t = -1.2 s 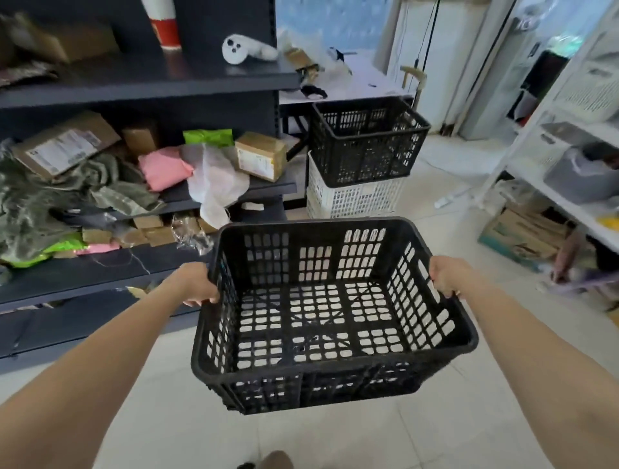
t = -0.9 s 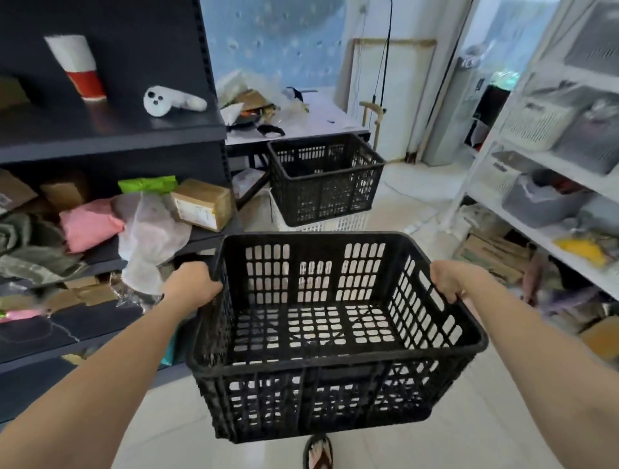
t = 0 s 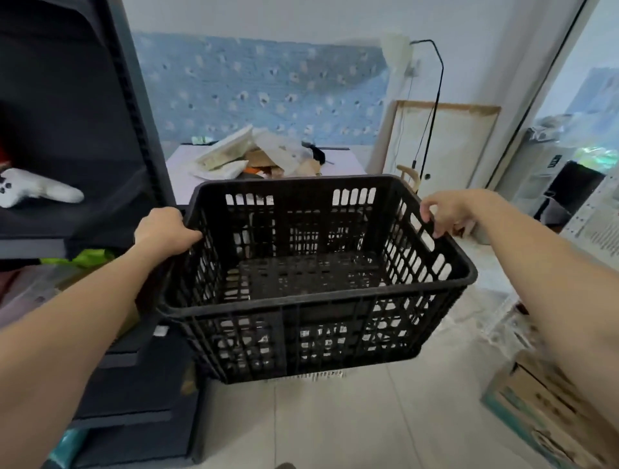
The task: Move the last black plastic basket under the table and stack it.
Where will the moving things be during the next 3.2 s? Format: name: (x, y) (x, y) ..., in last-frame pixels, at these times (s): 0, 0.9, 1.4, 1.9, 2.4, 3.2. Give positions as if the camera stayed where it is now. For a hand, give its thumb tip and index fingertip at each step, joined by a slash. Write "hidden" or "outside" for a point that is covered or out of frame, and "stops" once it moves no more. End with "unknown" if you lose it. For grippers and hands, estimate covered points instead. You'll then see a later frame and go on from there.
black plastic basket: (311, 276) (312, 207) stops
left hand: (199, 233)/(180, 241) (241, 168)/(233, 173) (242, 166)/(232, 172) (243, 164)/(235, 175) (260, 269)/(258, 259) (268, 265)/(249, 257)
right hand: (436, 235)/(428, 222) (393, 183)/(386, 175) (392, 179)/(386, 172) (390, 178)/(385, 168) (393, 265)/(394, 251) (373, 256)/(380, 256)

